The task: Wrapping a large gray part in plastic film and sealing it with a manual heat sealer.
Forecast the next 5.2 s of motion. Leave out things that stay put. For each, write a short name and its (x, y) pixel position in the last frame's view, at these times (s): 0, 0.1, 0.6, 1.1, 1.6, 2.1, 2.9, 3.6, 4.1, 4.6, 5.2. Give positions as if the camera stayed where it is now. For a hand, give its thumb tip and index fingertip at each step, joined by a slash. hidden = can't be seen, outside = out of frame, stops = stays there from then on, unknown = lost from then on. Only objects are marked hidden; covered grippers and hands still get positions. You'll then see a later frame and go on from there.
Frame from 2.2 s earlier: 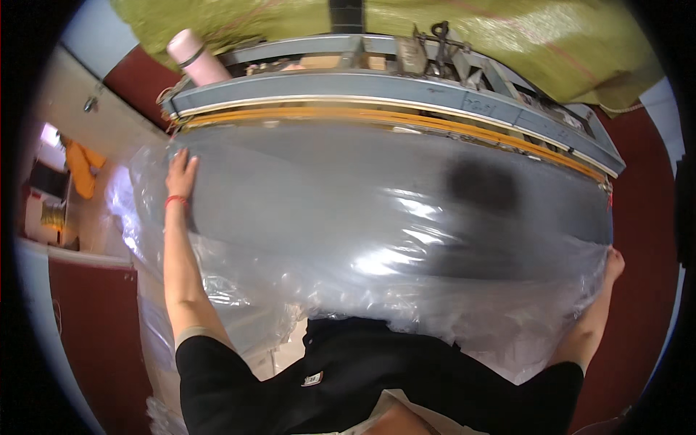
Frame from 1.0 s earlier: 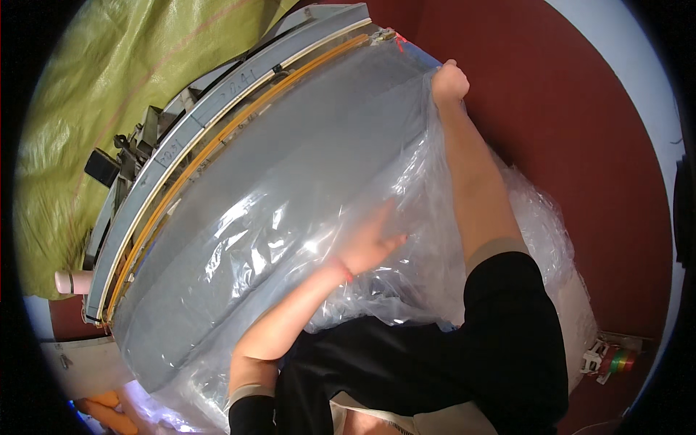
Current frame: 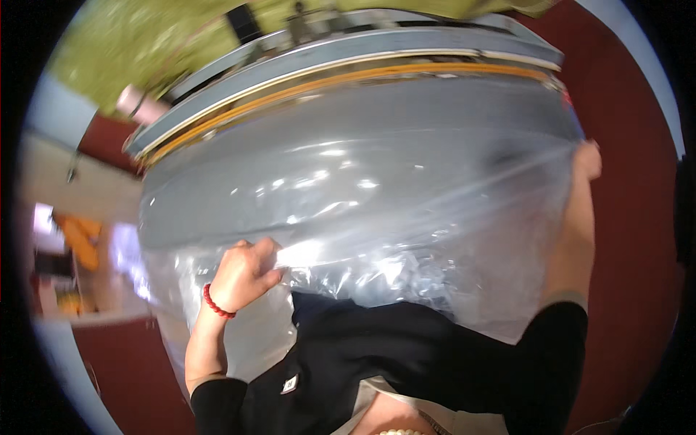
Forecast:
clear plastic film: (375, 228) (352, 232) (273, 239) (291, 230) (312, 223) (325, 228) (354, 183) (343, 178) (330, 198) (265, 257) (322, 253)
left hand: (275, 271)/(273, 254) (228, 271)/(224, 252) (71, 261)/(70, 258) (144, 257)/(142, 231) (186, 171)/(176, 163) (199, 179)/(197, 179) (159, 167)/(162, 170) (152, 164)/(155, 165) (162, 173)/(163, 171) (166, 238)/(161, 228) (193, 285)/(194, 276)
right hand: (584, 141)/(591, 147) (588, 145)/(594, 150) (589, 143)/(594, 148) (585, 140)/(589, 146) (589, 144)/(592, 149) (610, 150)/(605, 149) (558, 89)/(560, 94) (559, 84)/(559, 87) (605, 115)/(607, 115) (209, 172)/(188, 145) (595, 135)/(594, 134)

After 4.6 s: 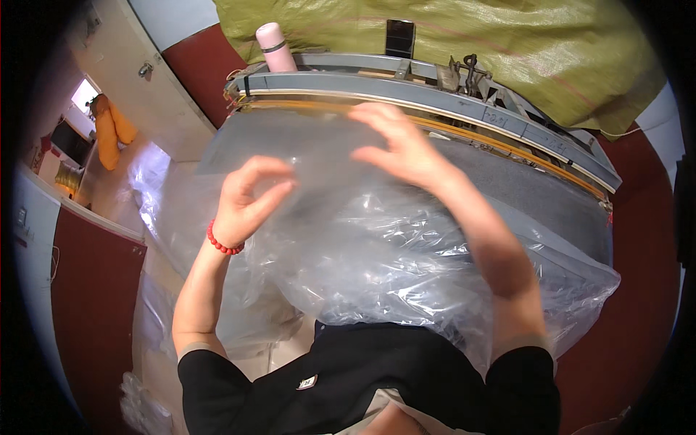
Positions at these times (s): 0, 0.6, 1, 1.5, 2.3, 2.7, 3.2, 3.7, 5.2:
clear plastic film: (391, 250) (391, 269) (410, 246) (459, 249) (475, 270) (401, 265) (403, 262) (419, 260) (450, 235)
left hand: (286, 186)/(287, 173) (228, 242)/(233, 234) (204, 97)/(197, 97) (220, 132)/(213, 130) (385, 172)/(395, 132) (406, 256)/(407, 244) (376, 186)/(379, 170) (386, 151)/(381, 147) (311, 120)/(309, 129)
right hand: (361, 152)/(357, 117) (620, 252)/(619, 251) (624, 281)/(623, 286) (612, 263)/(613, 269) (615, 265)/(614, 268) (611, 255)/(613, 261) (613, 260)/(614, 265) (627, 276)/(624, 276) (611, 218)/(612, 221)

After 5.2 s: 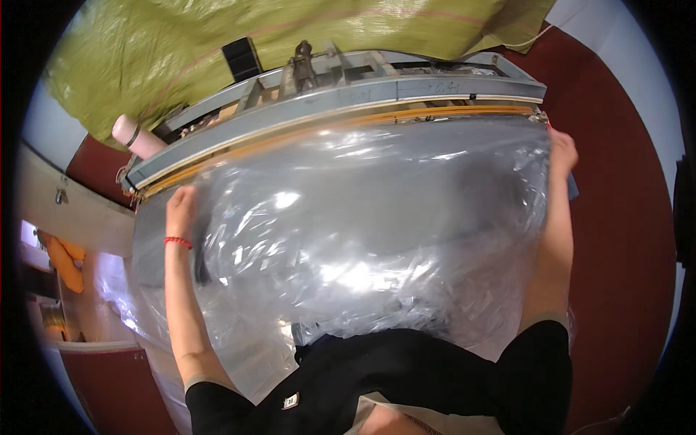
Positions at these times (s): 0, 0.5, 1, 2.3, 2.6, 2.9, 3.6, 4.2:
clear plastic film: (364, 239) (367, 284) (317, 311) (324, 251) (393, 260) (411, 245) (405, 247) (362, 289)
left hand: (192, 186)/(195, 195) (271, 203)/(269, 208) (253, 232)/(243, 238) (148, 240)/(136, 242) (306, 189)/(311, 180) (500, 274)/(507, 236) (493, 366)/(512, 360) (220, 412)/(225, 409)
right hand: (553, 131)/(555, 134) (422, 146)/(421, 116) (265, 229)/(256, 228) (570, 169)/(572, 164) (567, 162)/(567, 168) (563, 158)/(563, 164) stops

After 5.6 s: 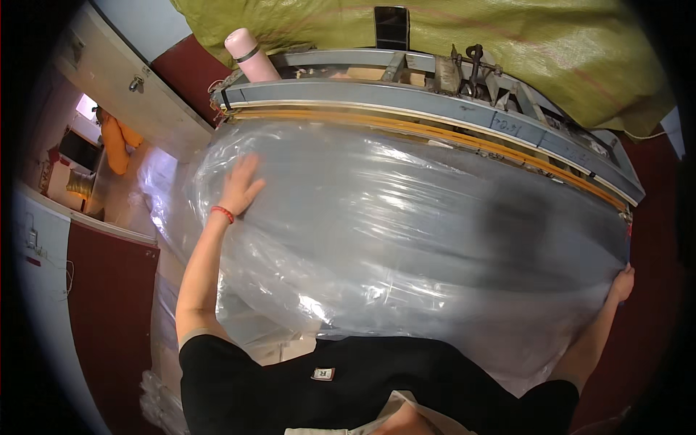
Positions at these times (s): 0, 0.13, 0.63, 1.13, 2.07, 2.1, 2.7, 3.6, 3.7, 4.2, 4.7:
clear plastic film: (386, 245) (390, 243) (395, 257) (404, 267) (446, 237) (446, 237) (414, 245) (411, 266) (409, 263) (412, 268) (394, 263)
left hand: (268, 185)/(263, 157) (266, 172)/(261, 150) (326, 183)/(323, 161) (329, 148)/(326, 141) (260, 108)/(260, 117) (260, 107)/(261, 116) (236, 131)/(235, 130) (316, 221)/(310, 204) (299, 204)/(291, 192) (330, 157)/(328, 152) (271, 208)/(271, 201)
right hand: (630, 263)/(628, 268) (631, 266)/(630, 271) (639, 301)/(636, 299) (645, 328)/(643, 324) (625, 210)/(622, 213) (627, 213)/(625, 216) (549, 147)/(561, 137) (611, 275)/(612, 281) (611, 278)/(613, 283) (611, 266)/(612, 273) (606, 250)/(608, 259)

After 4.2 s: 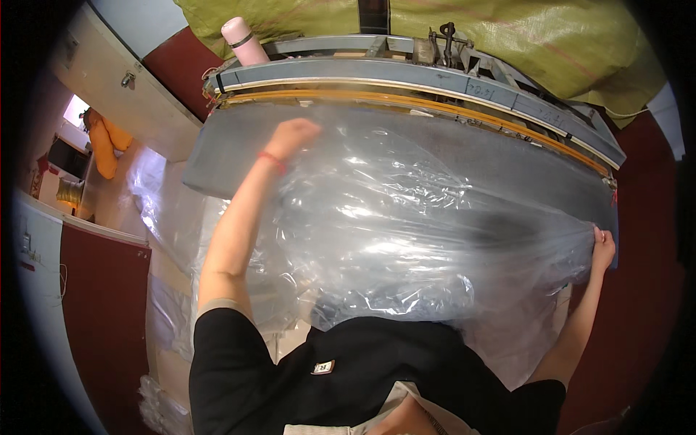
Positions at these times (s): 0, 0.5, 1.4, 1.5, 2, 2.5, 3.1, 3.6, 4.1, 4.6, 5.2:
clear plastic film: (402, 234) (383, 240) (396, 233) (397, 235) (424, 218) (417, 205) (414, 216) (390, 257) (376, 251) (363, 251) (376, 220)
left hand: (317, 131)/(315, 128) (264, 175)/(263, 170) (303, 130)/(299, 126) (307, 129)/(301, 126) (272, 96)/(273, 102) (271, 90)/(269, 99) (278, 123)/(266, 118) (335, 165)/(349, 160) (308, 183)/(301, 162) (174, 212)/(174, 204) (215, 140)/(202, 138)
right hand: (599, 228)/(601, 235) (592, 213)/(595, 222) (603, 248)/(601, 256) (603, 259)/(601, 266) (604, 188)/(604, 189) (586, 159)/(588, 165) (600, 211)/(596, 225) (546, 187)/(545, 187) (414, 131)/(405, 135) (610, 181)/(607, 175) (617, 231)/(615, 236)

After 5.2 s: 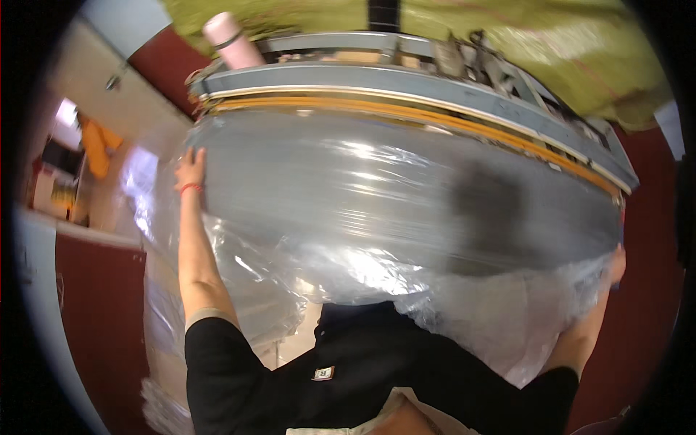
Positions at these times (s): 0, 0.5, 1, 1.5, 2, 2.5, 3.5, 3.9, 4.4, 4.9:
clear plastic film: (381, 245) (443, 272) (464, 293) (429, 281) (389, 266) (391, 252) (428, 263) (460, 245) (446, 218) (435, 229)
left hand: (201, 151)/(188, 149) (431, 290)/(441, 275) (475, 307)/(470, 302) (420, 309)/(442, 295) (104, 192)/(105, 193) (201, 218)/(202, 207) (304, 148)/(302, 144) (241, 111)/(247, 117) (252, 99)/(252, 107) (248, 108)/(247, 108)
right hand: (619, 244)/(617, 248) (614, 235)/(613, 241) (613, 231)/(612, 236) (612, 231)/(611, 231) (615, 231)/(614, 235) (615, 234)/(614, 237) (635, 272)/(635, 264) (627, 212)/(619, 217) (603, 177)/(603, 183) (617, 182)/(618, 182)

